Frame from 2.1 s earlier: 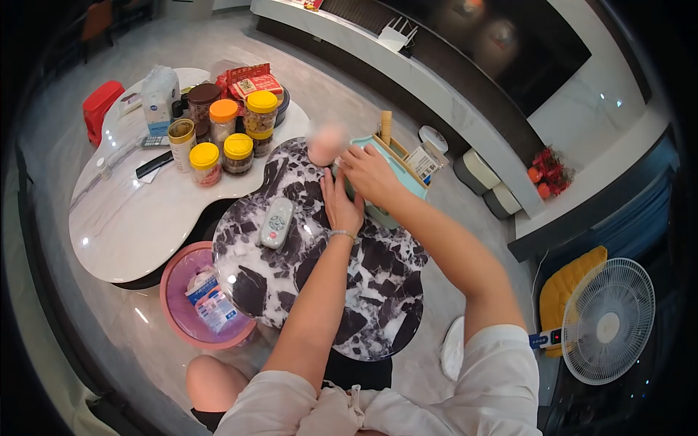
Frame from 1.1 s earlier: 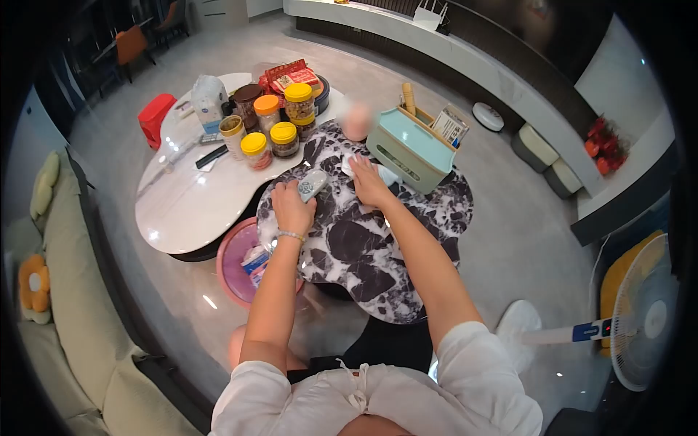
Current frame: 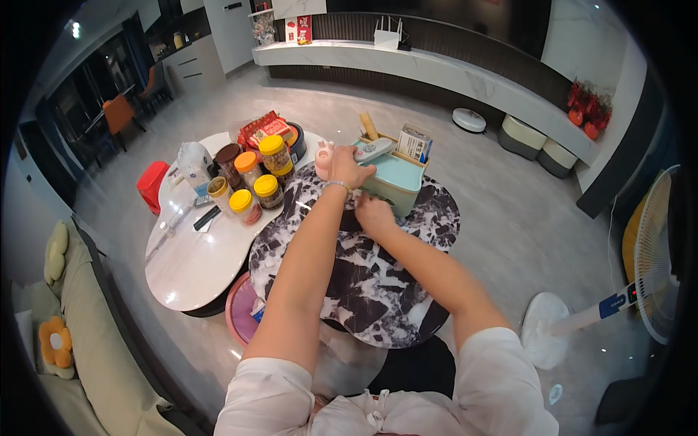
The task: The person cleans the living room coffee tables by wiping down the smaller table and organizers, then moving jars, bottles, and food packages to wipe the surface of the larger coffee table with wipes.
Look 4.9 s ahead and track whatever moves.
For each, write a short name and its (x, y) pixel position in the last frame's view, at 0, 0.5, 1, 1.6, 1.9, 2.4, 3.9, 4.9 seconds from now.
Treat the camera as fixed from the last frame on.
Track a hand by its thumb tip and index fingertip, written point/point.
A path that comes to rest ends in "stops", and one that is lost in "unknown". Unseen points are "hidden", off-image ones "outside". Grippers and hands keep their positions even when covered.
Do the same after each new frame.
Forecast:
white wet wipe: (415, 237) (435, 217) (431, 187) (446, 206) (407, 177) (361, 167) (427, 286) (431, 280)
left hand: (371, 168)/(354, 150) (370, 166)/(343, 143) (314, 219)/(277, 211) (329, 241)/(278, 209) (330, 239)/(275, 210) (328, 234)/(276, 209) (329, 304)/(286, 280) outside
right hand: (364, 211)/(364, 205) (437, 223)/(437, 213) (425, 200)/(436, 185) (434, 227)/(450, 207) (412, 184)/(404, 180) (355, 161)/(357, 174) (394, 307)/(395, 273) (414, 316)/(397, 285)

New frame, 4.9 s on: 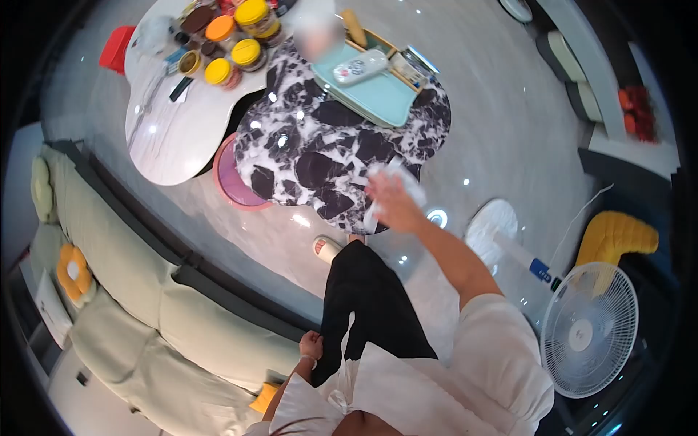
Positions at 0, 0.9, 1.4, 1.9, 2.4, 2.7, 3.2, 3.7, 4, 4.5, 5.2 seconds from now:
white wet wipe: (397, 191) (375, 214) (310, 197) (233, 164) (200, 119) (147, 150) (175, 175) (177, 150) (181, 151) (181, 154) (174, 152)
slim black remote control: (181, 88) (181, 88) (181, 88) (181, 88) (181, 88) (181, 88) (181, 88) (185, 80) (181, 67) (177, 70) (141, 100)
grey remote with many buttons: (180, 64) (180, 64) (180, 64) (180, 64) (180, 64) (180, 64) (180, 64) (180, 64) (181, 66) (184, 70) (144, 95)
left hand: (322, 335)/(320, 340) (189, 326)/(194, 329) (121, 304)/(130, 301) (78, 236)/(88, 232) (124, 218)/(131, 217) (138, 238)/(143, 233) (119, 212)/(120, 207) (188, 88)/(183, 79) (182, 77)/(179, 62) (178, 84)/(174, 71) (147, 91)/(156, 89)
right hand: (374, 216)/(367, 186) (372, 211)/(379, 217) (308, 194)/(310, 190) (240, 162)/(247, 165) (194, 113)/(206, 104) (145, 158)/(147, 144) (170, 179)/(174, 166) (171, 153)/(179, 141) (172, 153)/(182, 142) (170, 154)/(180, 143) (167, 156)/(176, 148)

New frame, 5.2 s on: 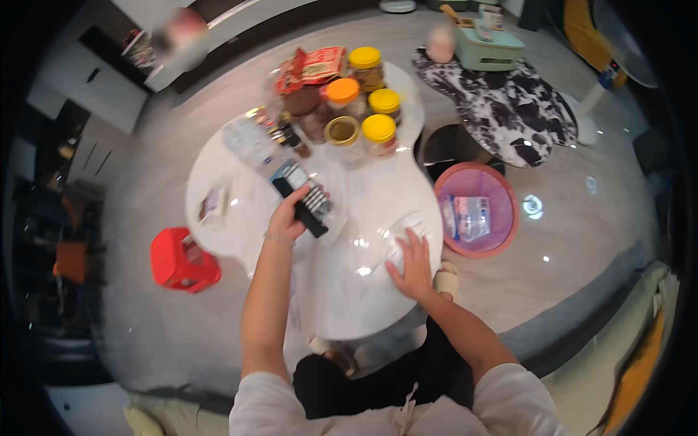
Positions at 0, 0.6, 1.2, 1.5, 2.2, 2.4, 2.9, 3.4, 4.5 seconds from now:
white wet wipe: (406, 238) (403, 245) (401, 251) stops
white remote control: (483, 29) (485, 28) (504, 34) stops
slim black remote control: (300, 207) (373, 113) (459, 3) (459, 6) (463, 8) outside (458, 1) (474, 4) (471, 11)
grey remote with many buttons: (306, 191) (370, 112) outside (452, 0) (465, 11) stops
left hand: (306, 186)/(314, 184) (369, 90)/(381, 96) outside (472, 2)/outside outside outside outside (478, 4)/outside (325, 411)/(331, 418)
right hand: (389, 264)/(399, 239) (474, 23)/(495, 23) (518, 36)/(517, 25) (533, 43)/(533, 34) (546, 46)/(547, 43) (549, 51)/(549, 48) (545, 57)/(544, 54) (554, 75)/(553, 74) (523, 375)/(518, 383)

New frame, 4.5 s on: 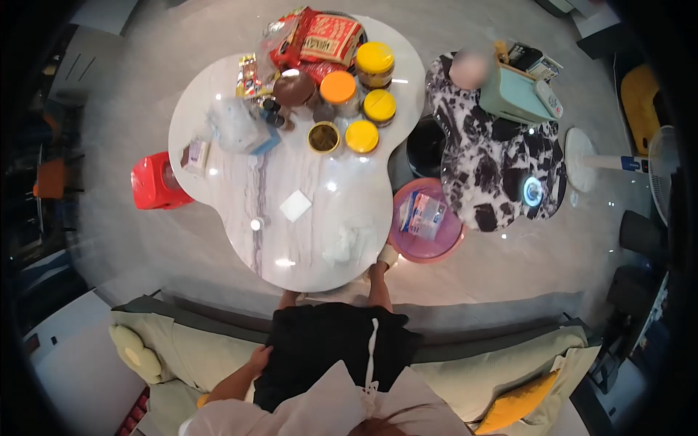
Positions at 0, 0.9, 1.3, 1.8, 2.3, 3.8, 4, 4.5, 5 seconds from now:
white wet wipe: (346, 244) (346, 244) (346, 244) (346, 244) (346, 244) (346, 205) (326, 229) (347, 214) (329, 223)
yellow-lidded jar with dark contents: (378, 108) (378, 108) (378, 108) (390, 115) (402, 243) (327, 237) (325, 234) (334, 245) (322, 252)
left hand: (272, 344)/(275, 348) (336, 365)/(331, 361) (363, 316)/(357, 309) (371, 308)/(373, 298) (366, 270)/(365, 262) (333, 254)/(307, 226) (336, 254)/(318, 223) (326, 251)/(335, 237) (304, 265)/(320, 244)
right hand: (407, 363)/(401, 367) (369, 359)/(385, 332) (389, 149)/(427, 120) (380, 134)/(404, 103) (401, 250)/(411, 234) (333, 203)/(341, 202) (310, 234)/(315, 217) (325, 218)/(331, 220) (302, 236)/(305, 230)

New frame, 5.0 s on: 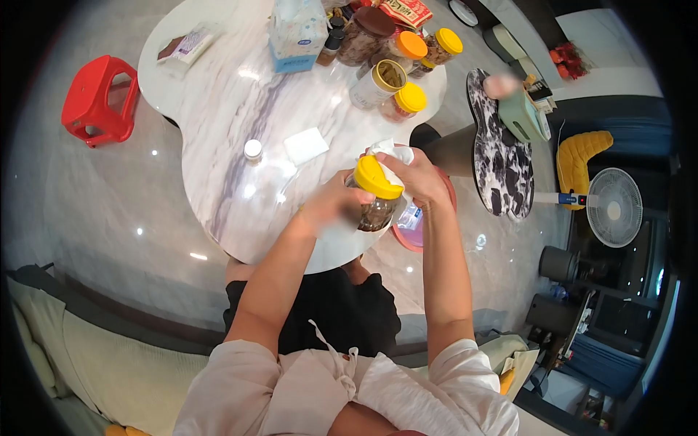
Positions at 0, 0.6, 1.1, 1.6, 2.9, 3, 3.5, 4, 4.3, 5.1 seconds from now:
white wet wipe: (390, 158) (405, 160) (396, 185) (434, 167) (389, 107) (377, 124) (403, 105) (385, 109) (392, 110) (399, 114)
yellow-lidded jar with dark contents: (374, 194) (322, 147) (325, 97) stops
yellow-lidded jar with pinkish contents: (406, 102) (406, 102) (406, 102) (412, 112) (331, 202) (335, 199) (318, 192) (314, 193) (321, 195) (329, 208)
left hand: (373, 196)/(380, 179) (344, 160)/(323, 133) (366, 116)/(330, 88) (425, 125)/(408, 93) (357, 214)/(328, 177) (364, 213)/(334, 175) (347, 204)/(315, 169) (343, 205)/(309, 167) (349, 210)/(318, 165) (350, 222)/(324, 181)
right hand: (376, 156)/(371, 154) (386, 147)/(407, 139) (375, 182)/(381, 157) (445, 162)/(443, 152) (384, 107)/(381, 95) (371, 126)/(367, 111) (396, 107)/(398, 93) (386, 106)/(385, 94) (392, 108)/(390, 100) (395, 106)/(400, 101)

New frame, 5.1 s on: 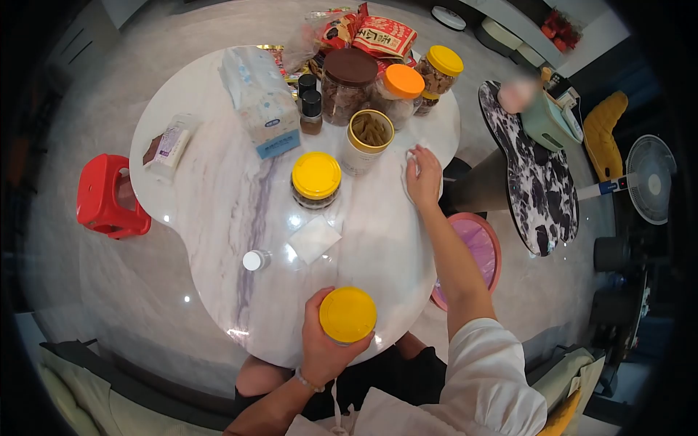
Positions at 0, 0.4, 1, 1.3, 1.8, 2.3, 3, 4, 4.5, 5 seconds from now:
white wet wipe: (413, 168) (413, 158) (414, 157) (415, 157) (405, 155) (424, 162) (429, 186) (427, 231) (427, 235) (424, 211)
yellow-lidded jar with pinkish contents: (347, 316) (352, 316) (356, 316) (355, 317) (356, 320) (348, 320) (421, 225) (451, 139) stops
open gold-rimmed canister: (368, 140) (368, 140) (368, 140) (368, 140) (368, 140) (368, 140) (368, 140) (365, 135) (411, 127) (409, 131)
left hand: (371, 333)/(333, 292) (376, 334)/(341, 294) (378, 334)/(344, 294) (377, 334)/(343, 295) (379, 336)/(343, 296) (371, 337)/(337, 298) (440, 243)/(401, 202) (403, 154)/(364, 105) (435, 142)/(402, 91) (350, 191)/(305, 160)

